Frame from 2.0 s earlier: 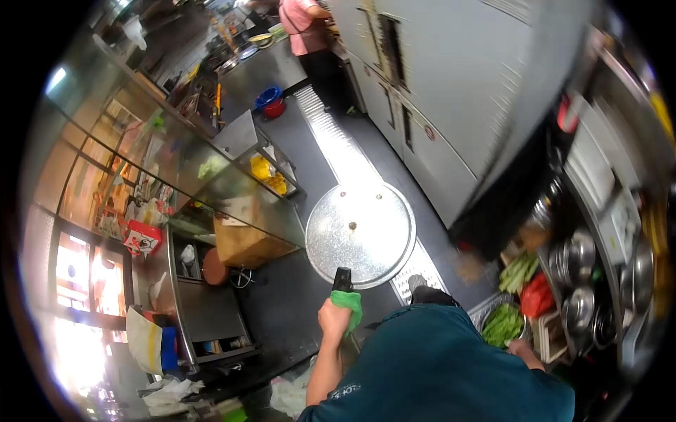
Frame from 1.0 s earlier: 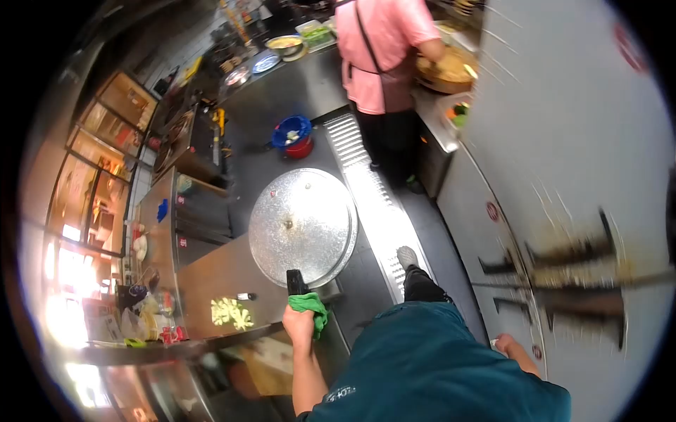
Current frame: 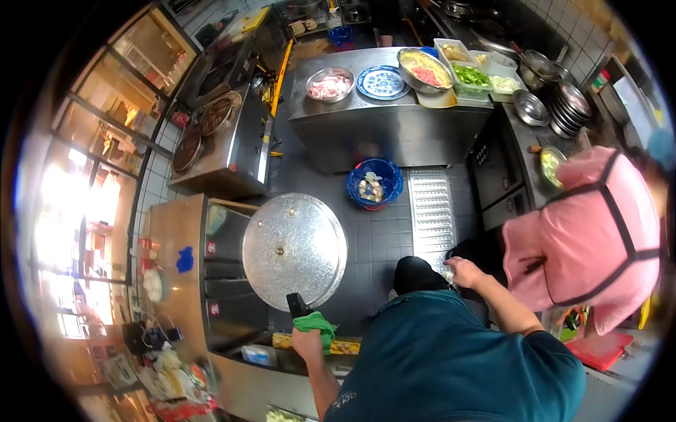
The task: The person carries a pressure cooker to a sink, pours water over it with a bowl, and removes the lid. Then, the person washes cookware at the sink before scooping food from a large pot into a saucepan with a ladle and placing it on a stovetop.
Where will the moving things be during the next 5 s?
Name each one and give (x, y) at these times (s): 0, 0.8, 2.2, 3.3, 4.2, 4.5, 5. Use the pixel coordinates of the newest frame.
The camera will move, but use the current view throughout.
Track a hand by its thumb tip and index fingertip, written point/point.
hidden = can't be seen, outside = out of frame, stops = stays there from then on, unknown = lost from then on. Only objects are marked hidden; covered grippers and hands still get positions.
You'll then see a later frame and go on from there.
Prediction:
silver pressure cooker with black handle: (294, 252) (210, 133) (237, 41) stops
green cloth: (316, 327) (213, 171) (231, 55) (243, 40) (238, 43) stops
small pressure cooker valve weight: hidden hidden (236, 11) (243, 26) (234, 29) (239, 30) (248, 30)
left hand: (315, 327)/(307, 322) (213, 170)/(211, 167) (231, 53)/(230, 55) (244, 39)/(241, 42) (238, 42)/(236, 45) stops
right hand: (447, 275)/(445, 263) (275, 110)/(272, 105) (281, 17)/(279, 15) (245, 30)/(244, 31) (237, 33)/(235, 34) stops

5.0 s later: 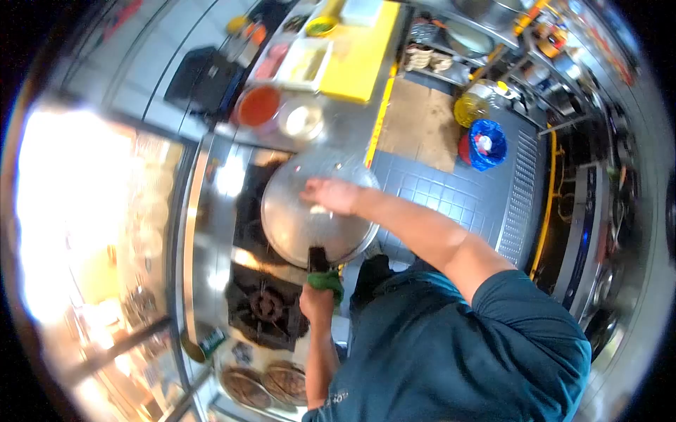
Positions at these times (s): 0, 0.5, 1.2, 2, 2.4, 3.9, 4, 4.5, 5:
silver pressure cooker with black handle: (319, 211) (405, 180) (566, 218) (556, 222) (550, 231) hidden hidden hidden hidden
green cloth: (326, 284) (354, 260) (535, 206) (542, 226) (542, 238) (499, 164) (489, 144) (375, 47) (344, 68)
small pressure cooker valve weight: (360, 174) (382, 167) (575, 215) (564, 222) (559, 229) hidden hidden hidden hidden
left hand: (328, 284)/(320, 283) (380, 258)/(374, 252) (551, 211)/(549, 208) (545, 223)/(543, 222) (542, 238)/(540, 237) (513, 176)/(508, 173) (508, 150)/(503, 148) (399, 35)/(389, 33) (382, 65)/(357, 64)
right hand: (324, 200)/(303, 195) (521, 213)/(534, 201) (539, 282)/(546, 277) (534, 262)/(532, 269) (532, 270)/(535, 268) (543, 234)/(543, 238) (544, 206)/(543, 209) (511, 108)/(508, 110) (462, 45)/(455, 40)

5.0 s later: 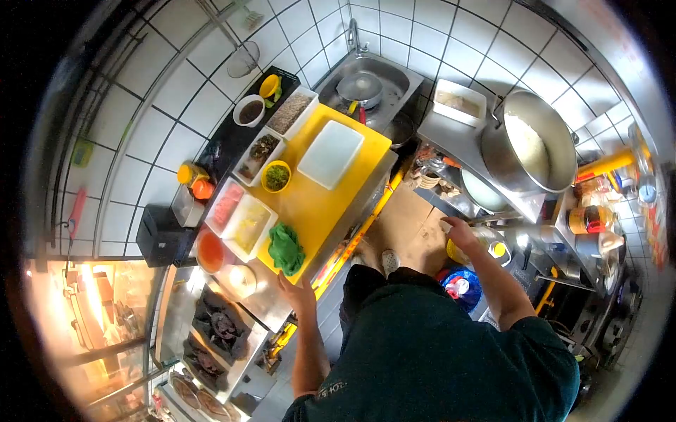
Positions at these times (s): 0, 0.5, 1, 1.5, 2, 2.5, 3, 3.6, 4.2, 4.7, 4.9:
steel ladle with yellow handle: (354, 107) (354, 107) (354, 107) (377, 98) (382, 105) (381, 111) (398, 100) (378, 113) (382, 121) (390, 115) (391, 110)
steel wool scourer: hidden hidden hidden (334, 105) (353, 73) (366, 90) (347, 82) (354, 80) (361, 79) (386, 100) (382, 96)
left hand: (304, 276)/(280, 270) (310, 210)/(294, 192) (340, 114)/(328, 100) (343, 112)/(340, 108) (351, 76)/(347, 72) (361, 90)/(363, 88) (358, 88)/(352, 84) (360, 99)/(356, 101) (354, 74)/(356, 75) (385, 95)/(382, 102) (369, 102)/(364, 106)
right hand: (444, 233)/(441, 220) (399, 182)/(395, 173) (364, 100)/(364, 106) (380, 95)/(375, 96) (388, 91)/(387, 96) (390, 105)/(385, 103) (392, 97)/(398, 97) (361, 99)/(363, 108) (364, 117)/(361, 120) (376, 103)/(372, 109) (381, 97)/(377, 105)

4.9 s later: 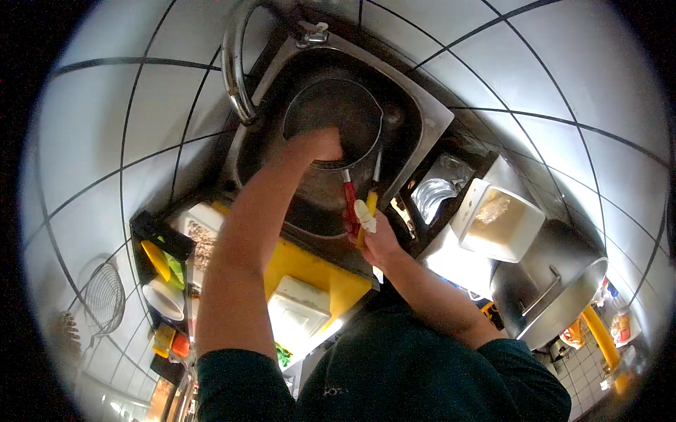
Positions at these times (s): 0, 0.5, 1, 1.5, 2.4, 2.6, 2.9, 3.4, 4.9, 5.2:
metal saucepan with red handle: (333, 123) (320, 133) (301, 141) (307, 143) (302, 154) (304, 154) (307, 147) (300, 158) (381, 100) (381, 98)
steel ladle with yellow handle: (377, 174) (378, 164) (368, 172) (373, 171) (376, 169) (373, 163) (377, 168) (369, 175) (439, 132) (443, 128)
steel wool scourer: (360, 134) (341, 107) (324, 109) (309, 111) hidden hidden hidden (318, 176) (296, 172) (296, 172)
left hand: (334, 148)/(326, 148) (332, 123)/(345, 107) (311, 158)/(308, 157) (328, 115)/(318, 122) (298, 166)/(293, 158) (305, 137)/(303, 126) (300, 136)/(299, 122) (326, 155)/(329, 152) (338, 133)/(346, 138) (329, 131)/(333, 128)
right hand: (357, 203)/(350, 208) (365, 198)/(361, 205) (348, 201)/(346, 208) (362, 197)/(351, 202) (367, 195)/(359, 203) (367, 189)/(361, 200) (366, 205)/(361, 207) (356, 210)/(353, 213) (408, 218)/(411, 216) (408, 215)/(411, 211)

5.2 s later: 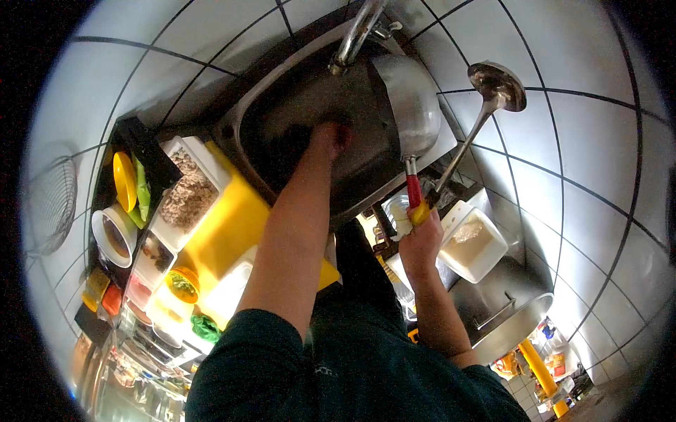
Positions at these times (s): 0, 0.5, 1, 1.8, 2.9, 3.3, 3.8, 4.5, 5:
metal saucepan with red handle: (406, 107) (406, 108) (388, 126) (406, 282) (425, 350) (420, 357) (408, 360) (393, 333) (398, 327)
steel ladle with yellow handle: (464, 148) (463, 151) (449, 160) (442, 338) (349, 391) (370, 394) (390, 364) (378, 339) (385, 333)
large steel ladle with wooden handle: hidden hidden hidden hidden hidden hidden hidden (420, 278) (416, 326)
round sink drain strainer: (338, 132) (311, 104) stops
left hand: (334, 119)/(339, 118) (318, 113)/(324, 113) (349, 177)/(342, 163) (380, 370)/(375, 351) (340, 397)/(340, 389) (352, 402)/(347, 400) (376, 375)/(370, 369) (412, 273)/(420, 264) (398, 327)/(399, 323)
right hand: (407, 212)/(409, 210) (405, 220)/(408, 210) (390, 229)/(394, 223) (359, 339)/(370, 334) (384, 374)/(389, 362) (384, 371)/(378, 368) (372, 378)/(373, 374) (363, 356)/(363, 354) (367, 349)/(368, 347)

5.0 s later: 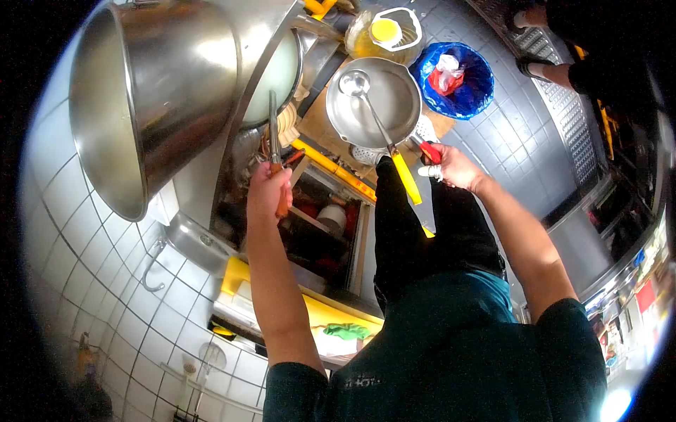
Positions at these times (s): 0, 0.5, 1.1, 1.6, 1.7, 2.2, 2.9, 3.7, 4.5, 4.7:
metal saucepan with red handle: (373, 102) (364, 92) (355, 84) (360, 85) (362, 86) (366, 91) (366, 92) (385, 116) (156, 242) (128, 221)
steel ladle with yellow handle: (383, 132) (376, 122) (367, 113) (373, 117) (374, 118) (377, 122) (378, 124) (397, 185) (265, 414) (198, 348)
large steel ladle with wooden handle: (275, 137) (281, 156) (289, 170) (318, 163) (318, 165) (315, 174) (300, 173) (255, 156) stops
left hand: (288, 170)/(283, 168) (297, 202)/(295, 192) (311, 231)/(305, 216) (337, 246)/(326, 234) (337, 248)/(324, 235) (338, 254)/(327, 237) (328, 243)/(320, 230) (250, 196)/(245, 195) (372, 400)/outside (334, 391)/(338, 396)
right hand: (419, 173)/(427, 162) (413, 156)/(417, 146) (406, 145)/(415, 138) (407, 147)/(417, 142) (409, 149)/(419, 144) (414, 156)/(425, 151) (416, 160)/(420, 150) (447, 265)/(465, 246) (378, 353)/(358, 309) (344, 350)/(333, 323)

